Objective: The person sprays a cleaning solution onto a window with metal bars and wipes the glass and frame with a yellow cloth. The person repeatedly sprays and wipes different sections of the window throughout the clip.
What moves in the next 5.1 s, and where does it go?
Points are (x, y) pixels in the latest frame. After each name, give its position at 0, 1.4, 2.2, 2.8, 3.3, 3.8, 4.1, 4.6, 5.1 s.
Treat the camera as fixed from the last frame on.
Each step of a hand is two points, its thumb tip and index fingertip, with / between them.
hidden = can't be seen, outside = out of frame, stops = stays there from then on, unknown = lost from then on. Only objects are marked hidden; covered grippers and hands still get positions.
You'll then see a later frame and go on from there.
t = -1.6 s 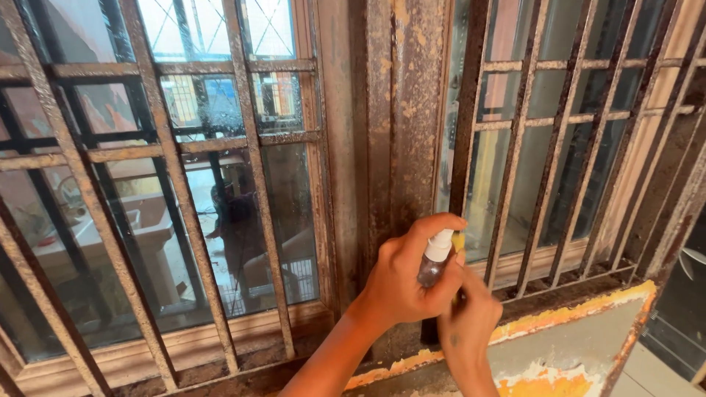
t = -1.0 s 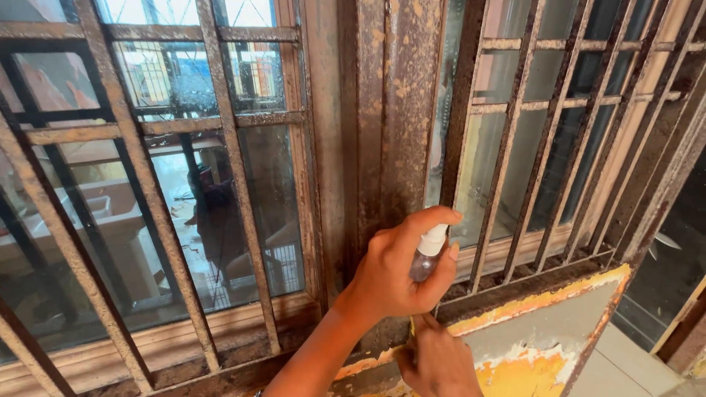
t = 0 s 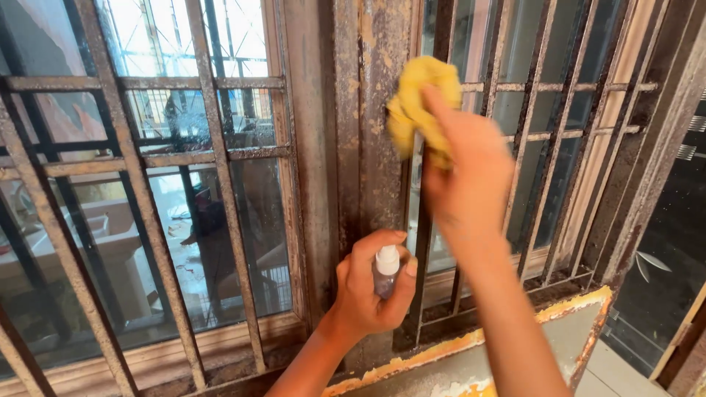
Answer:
small clear spray bottle with white nozzle: (385, 278) (433, 158) (432, 168) (434, 177) (408, 173) (409, 178) (409, 183) (395, 181) (399, 187)
yellow cloth: (422, 105) (466, 87) (481, 75) (460, 69) (434, 86) (454, 83) (443, 85) (432, 55) (458, 153)
left hand: (410, 261)/(398, 234) (456, 142)/(448, 98) (456, 155)/(450, 106) (456, 161)/(451, 113) (433, 151)/(416, 111) (433, 162)/(420, 117) (432, 169)/(421, 123) (420, 163)/(403, 116) (423, 166)/(404, 121)
right hand: (439, 141)/(430, 92) (471, 130)/(471, 96) (481, 101)/(477, 74) (461, 106)/(466, 93) (447, 111)/(451, 58) (480, 95)/(467, 65) (479, 94)/(461, 64) (463, 78)/(435, 44) (456, 150)/(450, 146)

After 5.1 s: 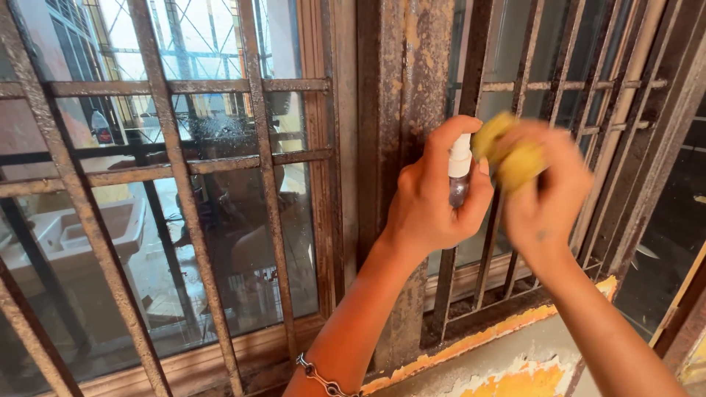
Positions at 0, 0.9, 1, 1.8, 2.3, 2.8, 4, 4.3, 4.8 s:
small clear spray bottle with white nozzle: (458, 184) (465, 191) (463, 187) (478, 182) (506, 187) (507, 196) (503, 201) (513, 200) (515, 195)
yellow cloth: (510, 151) (492, 149) (530, 142) (526, 68) (550, 152) (523, 122) (518, 133) (507, 245) (499, 159)
left hand: (480, 164)/(467, 121) (487, 169)/(477, 128) (488, 170)/(478, 126) (503, 170)/(500, 120) (524, 182)/(542, 138) (523, 183)/(544, 142) (514, 191)/(536, 150) (508, 194)/(536, 158) (509, 190)/(533, 158)
right hand: (508, 148)/(501, 144) (498, 158)/(492, 131) (528, 137)/(512, 123) (540, 96)/(529, 46) (543, 168)/(555, 131) (514, 162)/(521, 137) (517, 145)/(533, 165) (483, 254)/(506, 245) (502, 181)/(519, 158)

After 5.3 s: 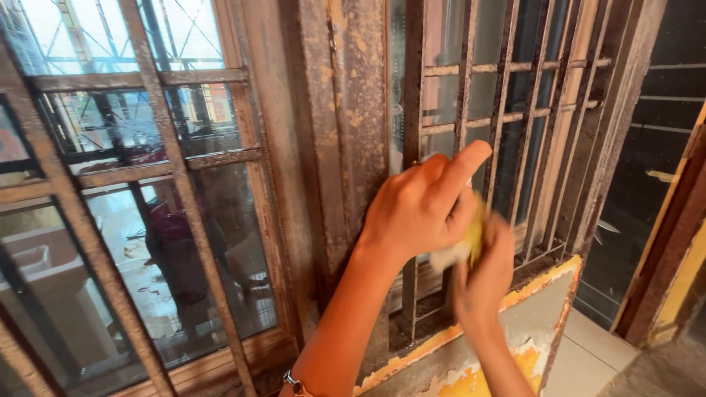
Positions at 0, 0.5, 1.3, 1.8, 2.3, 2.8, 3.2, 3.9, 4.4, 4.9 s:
small clear spray bottle with white nozzle: (468, 185) (463, 192) (454, 205) (480, 211) (484, 206) (474, 197) (477, 201) (480, 208) (494, 207) (481, 195)
yellow cloth: (472, 234) (444, 276) (446, 302) (495, 133) (489, 247) (490, 238) (482, 292) (456, 286) (536, 128) (549, 141)
left hand: (461, 182)/(481, 142) (454, 188)/(478, 147) (467, 195)/(482, 152) (485, 209)/(503, 168) (486, 211)/(498, 189) (478, 204)/(481, 163) (476, 205)/(488, 163) (480, 209)/(492, 168) (499, 208)/(512, 168) (497, 187)/(497, 150)
right hand: (464, 241)/(486, 212) (446, 292)/(454, 268) (447, 315)/(456, 298) (487, 146)/(496, 139) (471, 253)/(484, 229) (471, 236)/(484, 215) (470, 314)/(477, 279) (462, 313)/(452, 289) (523, 159)/(530, 122) (524, 163)/(539, 130)

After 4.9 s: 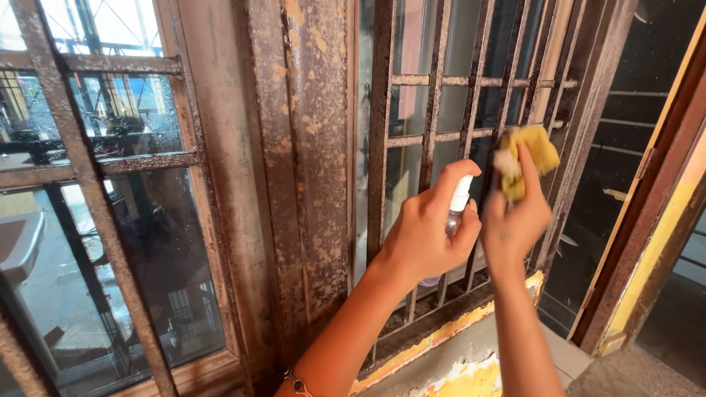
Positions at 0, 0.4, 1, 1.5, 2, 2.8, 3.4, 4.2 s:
small clear spray bottle with white nozzle: (455, 216) (467, 210) (475, 208) (436, 270) outside outside outside outside
yellow cloth: (526, 158) (489, 205) (462, 291) (454, 338) (228, 326) outside outside outside
left hand: (472, 207)/(474, 166) (474, 210)/(475, 165) (480, 208)/(484, 163) (440, 270)/(453, 218) outside unknown
right hand: (499, 179)/(516, 145) (470, 209)/(491, 205) (459, 315)/(452, 293) (431, 340)/(436, 302) (211, 302)/(201, 287) outside outside outside

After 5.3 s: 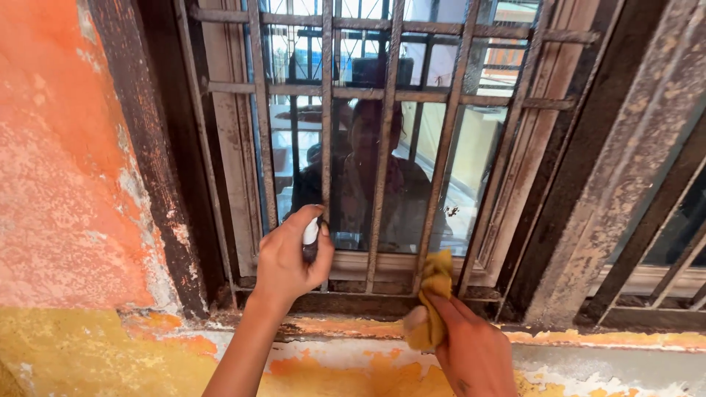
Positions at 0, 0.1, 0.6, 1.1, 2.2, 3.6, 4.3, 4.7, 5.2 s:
small clear spray bottle with white nozzle: (310, 245) (309, 243) (260, 198) (279, 214) (483, 201) (484, 227) (388, 181) (401, 191) (417, 201)
yellow cloth: (434, 298) (440, 305) (378, 32) (314, 38) (574, 30) (559, 31) (494, 16) outside (518, 13)
left hand: (323, 226)/(318, 209) (324, 225)/(317, 206) (278, 173)/(245, 154) (292, 194)/(265, 184) (499, 192)/(505, 152) (486, 207)/(506, 189) (404, 156)/(382, 125) (429, 176)/(441, 152) (427, 180)/(429, 160)
right hand: (450, 337)/(432, 287) (460, 329)/(443, 282) (398, 3)/outside (343, 32)/(331, 8) (563, 72)/(582, 73) (564, 59)/(574, 39) (494, 39)/(502, 10) outside (499, 60)/(498, 11)

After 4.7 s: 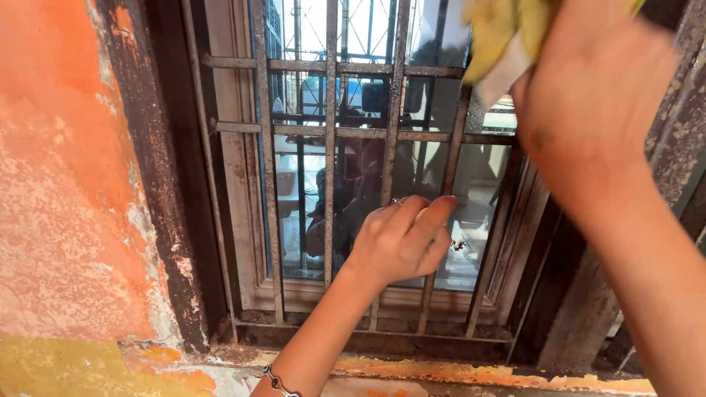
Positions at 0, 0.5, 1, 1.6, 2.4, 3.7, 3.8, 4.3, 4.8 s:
small clear spray bottle with white nozzle: (407, 235) (423, 245) (349, 212) (317, 235) (274, 239) (214, 283) (209, 285) (209, 267) (251, 272)
yellow cloth: (516, 31) (519, 68) (438, 39) (367, 40) (277, 42) (220, 118) (211, 116) (189, 109) (243, 105)
left hand: (435, 218)/(446, 196) (433, 223)/(434, 205) (371, 191)/(354, 156) (328, 203)/(314, 169) (292, 219)/(273, 194) (224, 249)/(204, 222) (214, 251)/(193, 226) (212, 233)/(177, 214) (268, 248)/(242, 225)
right hand: (542, 40)/(559, 11) (502, 109)/(499, 65) (432, 52)/(436, 33) unknown

